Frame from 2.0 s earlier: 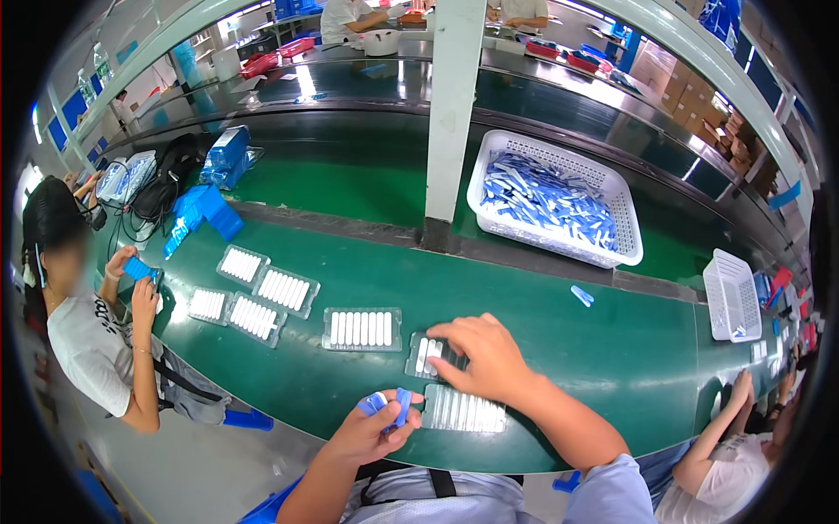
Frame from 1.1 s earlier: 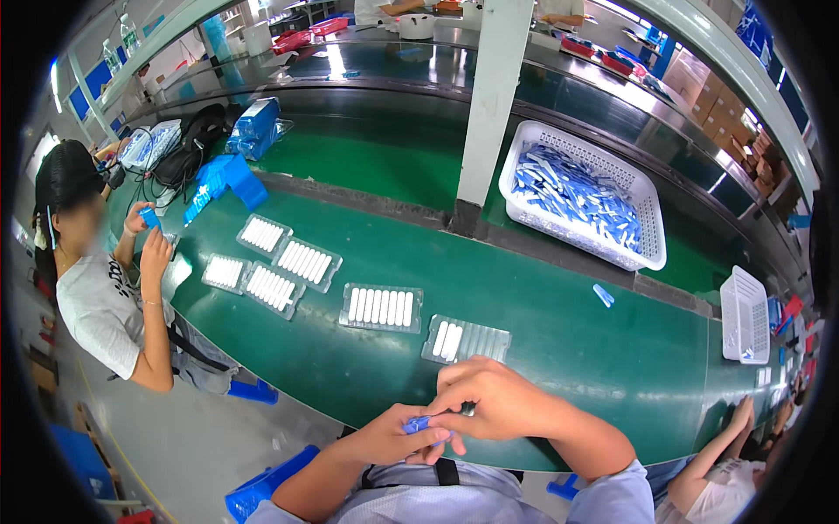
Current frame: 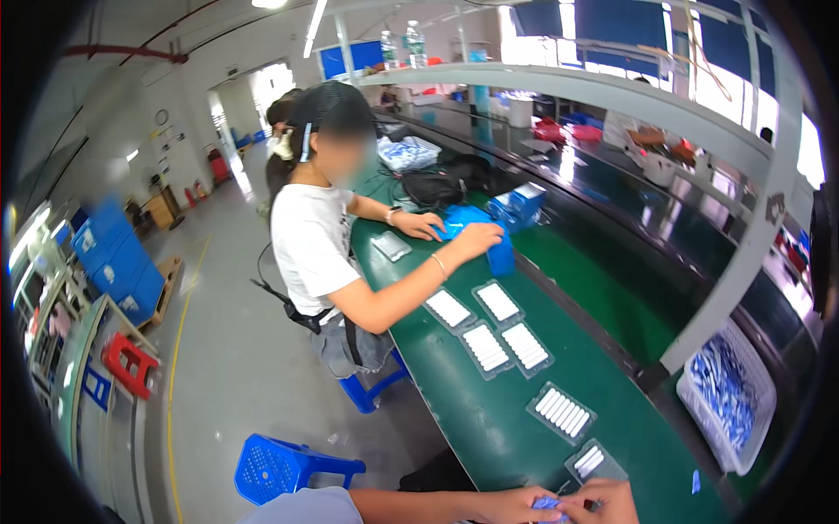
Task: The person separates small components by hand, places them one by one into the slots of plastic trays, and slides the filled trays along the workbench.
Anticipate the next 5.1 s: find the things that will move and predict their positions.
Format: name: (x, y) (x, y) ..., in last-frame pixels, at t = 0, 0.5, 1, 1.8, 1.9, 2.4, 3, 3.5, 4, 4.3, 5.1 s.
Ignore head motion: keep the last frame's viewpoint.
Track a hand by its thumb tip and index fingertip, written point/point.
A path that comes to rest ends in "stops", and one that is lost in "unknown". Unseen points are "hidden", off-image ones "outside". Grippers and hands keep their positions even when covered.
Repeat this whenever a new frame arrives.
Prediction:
bunch of blue and white strips: (548, 506) (551, 503) (540, 496) (541, 496) (537, 496) (538, 491) (540, 489) (541, 507) (539, 510) (535, 509) (533, 507)
left hand: (566, 517)/outside (562, 511)/(571, 515) (553, 502)/(555, 513) (551, 504)/(563, 507) (551, 503)/(563, 507) (550, 495)/(554, 509) (547, 494)/(556, 503) (557, 517)/outside (548, 523)/outside (543, 523)/outside (549, 522)/outside
right hand: (568, 506)/(567, 501) (571, 502)/(577, 495) (565, 489)/(564, 490) (579, 481)/(581, 482) (586, 481)/(585, 482) (583, 506)/(582, 496) (571, 505)/(572, 496) (560, 506)/(559, 497) (562, 508)/(559, 503) (555, 511)/(552, 506) (553, 509)/(553, 503)

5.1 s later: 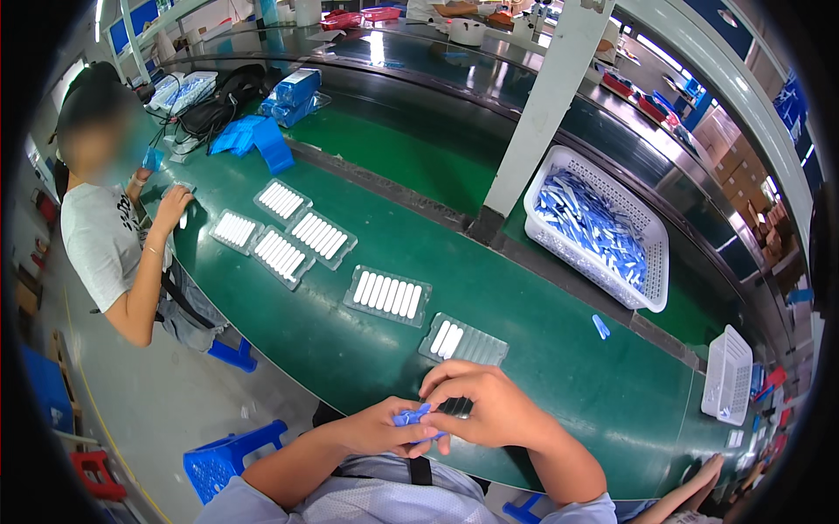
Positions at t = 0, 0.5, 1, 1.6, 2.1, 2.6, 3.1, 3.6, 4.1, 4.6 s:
bunch of blue and white strips: (412, 418) (413, 412) (418, 409) (414, 407) (410, 405) (405, 402) (405, 404) (412, 410) (405, 418) (403, 428)
small blue and white strip: hidden hidden hidden hidden (458, 373) (435, 377) (412, 381) stops
left hand: (440, 429)/(448, 444) (440, 428)/(449, 440) (433, 419)/(454, 417) (428, 417)/(452, 417) (424, 409)/(447, 406) (415, 401)/(441, 402) (414, 407)/(437, 422) (428, 414)/(429, 435) (421, 430)/(435, 431) (421, 437)/(425, 451)
right hand: (434, 416)/(431, 408) (434, 406)/(430, 398) (452, 382)/(454, 379) (437, 391)/(438, 386) (460, 375)/(459, 371) (457, 404)/(456, 396) (452, 417)/(447, 409) (451, 408)/(433, 365) (444, 412)/(426, 408) (432, 420)/(416, 415)

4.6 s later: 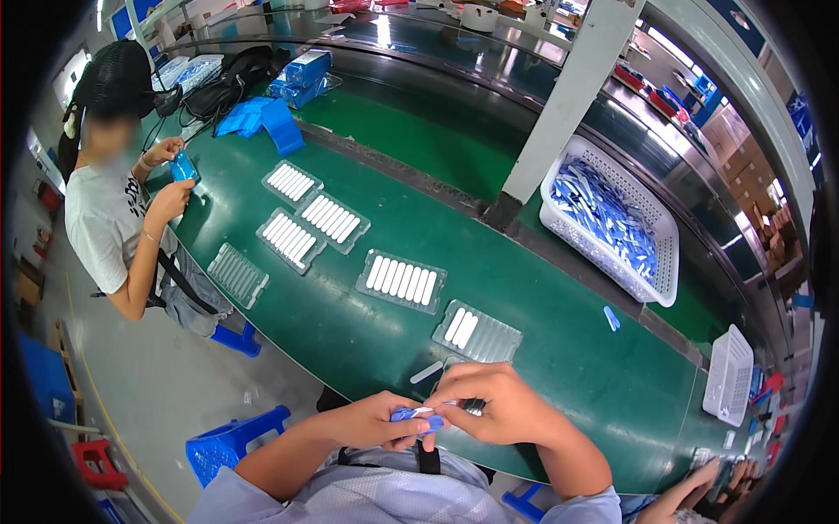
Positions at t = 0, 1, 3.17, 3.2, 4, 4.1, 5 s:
bunch of blue and white strips: (416, 418) (421, 422) (410, 409) (410, 412) (383, 419) (381, 419) (389, 421)
small blue and white strip: (426, 372) (426, 372) (426, 372) (426, 372) (399, 389) (393, 400) hidden
left hand: (433, 427)/(436, 441) (438, 435)/(452, 435) (424, 415)/(441, 418) (422, 418)/(441, 417) (393, 424)/(416, 426) (394, 421)/(415, 429) (405, 428)/(425, 431)
right hand: (447, 410)/(431, 405) (452, 418)/(444, 413) (429, 396)/(430, 392) (427, 398)/(428, 394) (428, 400)/(419, 392) (424, 417)/(412, 406) (422, 408)/(422, 398)

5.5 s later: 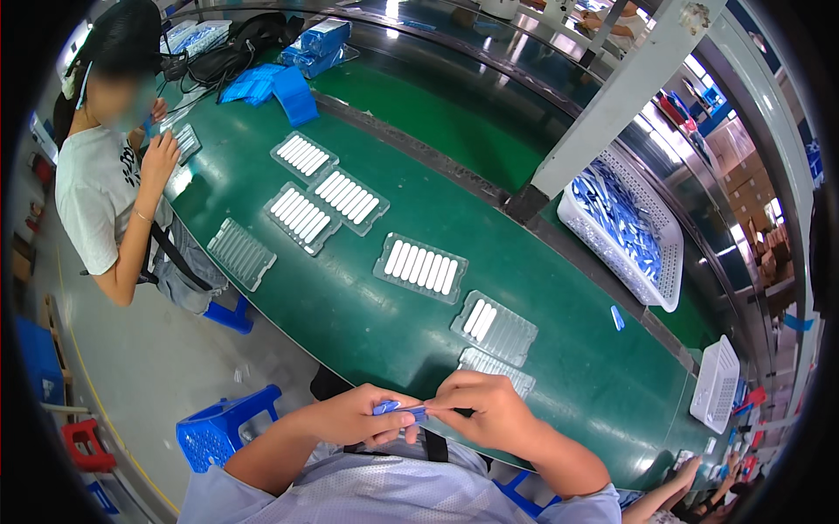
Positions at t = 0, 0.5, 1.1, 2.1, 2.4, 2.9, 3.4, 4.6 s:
bunch of blue and white strips: (399, 410) (403, 416) (400, 421) (416, 424) (412, 432) (405, 452) (399, 453) (398, 444)
left hand: (414, 421)/(423, 433) (419, 430)/(438, 415) (424, 435)/(422, 452) (423, 441)/(434, 443) (424, 450)/(431, 453) (412, 473)/(408, 474) (409, 477)/(401, 482) (417, 466)/(418, 468)
right hand: (437, 415)/(431, 405) (457, 428)/(456, 426) (423, 423)/(417, 414) (424, 434)/(432, 424) (424, 435)/(408, 422) (426, 454)/(414, 444) (420, 459)/(413, 450) (415, 447)/(412, 435)

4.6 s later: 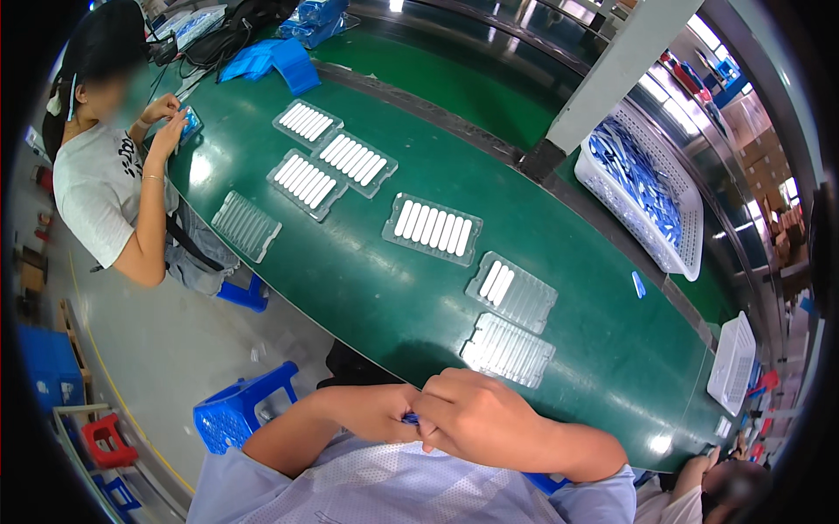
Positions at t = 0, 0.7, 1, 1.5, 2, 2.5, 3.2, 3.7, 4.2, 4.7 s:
bunch of blue and white strips: (412, 418) (424, 417) (423, 413) (423, 415) (430, 403) (425, 388) (434, 385) (468, 362) (487, 368) (497, 351)
left hand: (432, 442)/(433, 443) (441, 439)/(432, 441) (441, 435)/(434, 439) (447, 430)/(455, 440) (446, 414)/(465, 420) (429, 379)/(443, 409) (443, 391)/(441, 406) (467, 356)/(476, 366) (497, 374)/(500, 377) (504, 347)/(503, 358)
right hand: (429, 421)/(426, 408) (450, 416)/(446, 408) (448, 413)/(444, 403) (444, 410)/(441, 405) (467, 397)/(453, 389) (490, 419)/(480, 412) (498, 408)/(488, 397) (498, 402)/(511, 379) (510, 390)/(524, 397) (520, 375)/(529, 356)

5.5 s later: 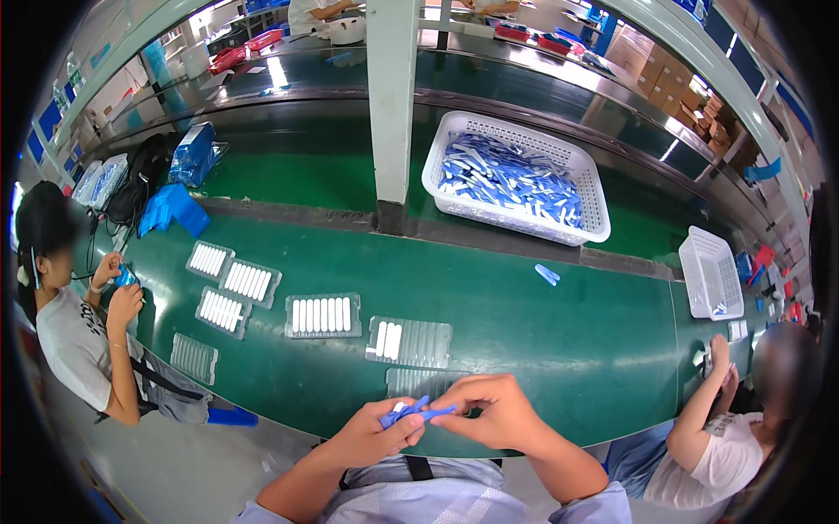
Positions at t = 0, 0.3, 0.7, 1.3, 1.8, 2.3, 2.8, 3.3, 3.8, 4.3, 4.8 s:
bunch of blue and white strips: (405, 411) (401, 407) (395, 414) (393, 417) (392, 409) (389, 420) (380, 415) (374, 412) (378, 425) (377, 417) (374, 416)
left hand: (422, 420)/(429, 419) (420, 416)/(431, 417) (410, 423)/(427, 419) (405, 426)/(425, 426) (408, 414)/(421, 414) (412, 414)/(428, 419) (402, 411)/(413, 406) (398, 409)/(412, 411) (408, 436)/(413, 427) (396, 418)/(418, 411) (396, 419)/(415, 413)
right hand: (441, 420)/(434, 406) (443, 401)/(438, 392) (443, 421)/(436, 410) (423, 425)/(427, 409) (403, 435)/(419, 373) (399, 465)/(391, 402) (404, 435)/(391, 407) (399, 449)/(382, 389) (393, 448)/(373, 419) (415, 424)/(404, 389) (447, 374)/(442, 364)

